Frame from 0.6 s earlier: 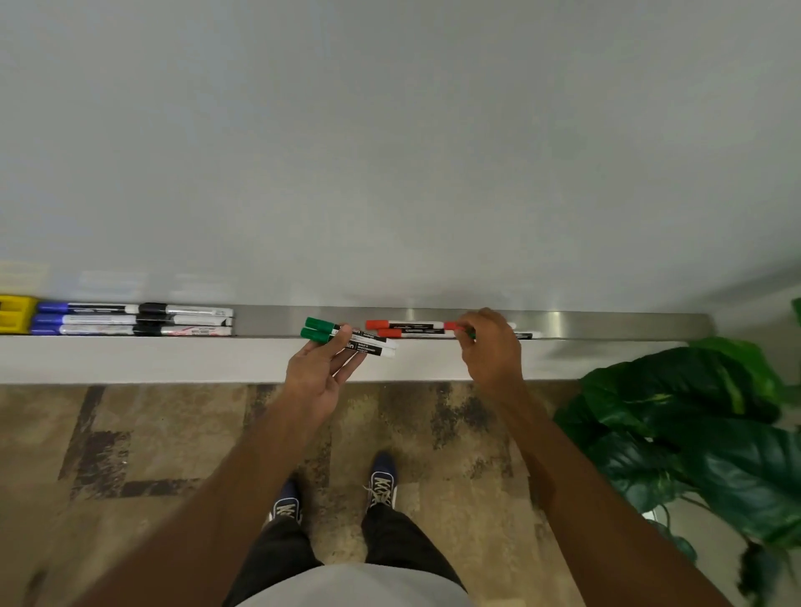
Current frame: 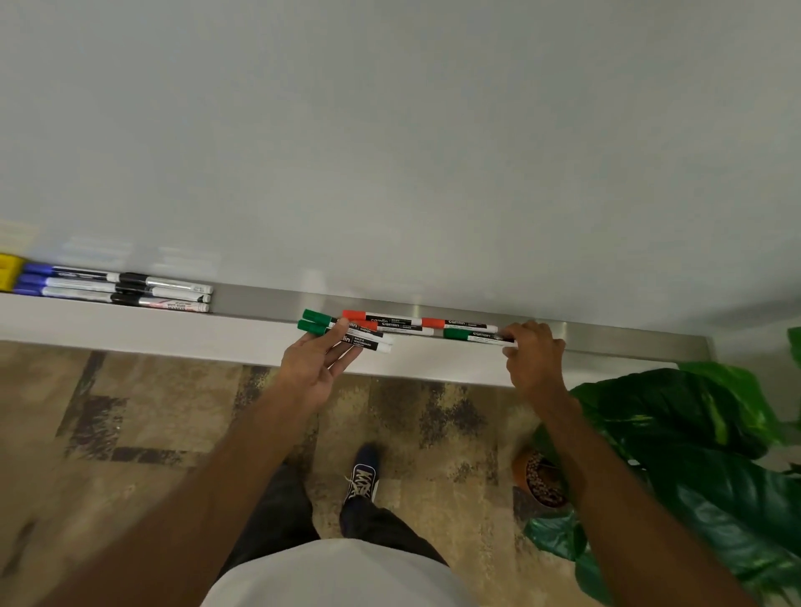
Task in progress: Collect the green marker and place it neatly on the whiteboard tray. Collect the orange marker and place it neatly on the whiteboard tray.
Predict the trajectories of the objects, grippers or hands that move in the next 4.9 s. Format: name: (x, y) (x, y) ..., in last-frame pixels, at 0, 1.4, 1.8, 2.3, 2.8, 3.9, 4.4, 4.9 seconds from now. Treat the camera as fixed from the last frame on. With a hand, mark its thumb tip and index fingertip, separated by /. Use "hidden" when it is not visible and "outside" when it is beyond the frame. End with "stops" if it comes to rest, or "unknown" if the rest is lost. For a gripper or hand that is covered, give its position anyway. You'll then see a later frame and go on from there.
bunch of green-capped markers: (344, 333) (295, 319) (261, 315) (264, 308) (260, 311) (251, 310) stops
green-capped marker: (479, 337) (301, 303) (268, 299) (268, 293) (261, 295) (253, 296) stops
left hand: (345, 325)/(342, 325) (275, 291)/(280, 287) (243, 290)/(244, 291) (178, 313)/(172, 305) (256, 340)/(243, 289) (300, 338)/(295, 294) (359, 336)/(359, 304) (339, 322)/(337, 314)
right hand: (509, 356)/(501, 335) (318, 319)/(317, 305) (288, 313)/(291, 303) (285, 306)/(290, 297) (276, 300)/(284, 292) (359, 324)/(366, 304) (473, 344)/(466, 328) (423, 339)/(409, 313)

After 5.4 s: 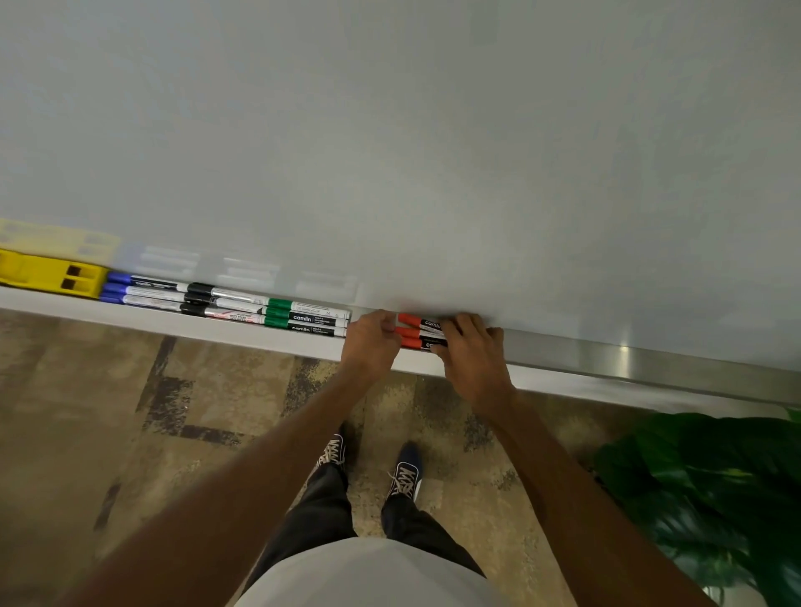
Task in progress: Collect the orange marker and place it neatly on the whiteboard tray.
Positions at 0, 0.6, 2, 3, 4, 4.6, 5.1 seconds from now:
bunch of orange-capped markers: (433, 334) (432, 336) (411, 337) (393, 333) stops
left hand: (387, 339)/(395, 323) (383, 350)/(388, 343) (408, 328)/(412, 318) (381, 326)/(382, 327) (392, 374)/(376, 319) (374, 383)/(364, 322) (372, 383)/(355, 326)
right hand: (439, 350)/(444, 328) (437, 349)/(442, 334) (419, 343)/(409, 338) (419, 342)/(419, 329) (407, 326)/(422, 323) (378, 378)/(407, 331) (381, 375)/(405, 332)

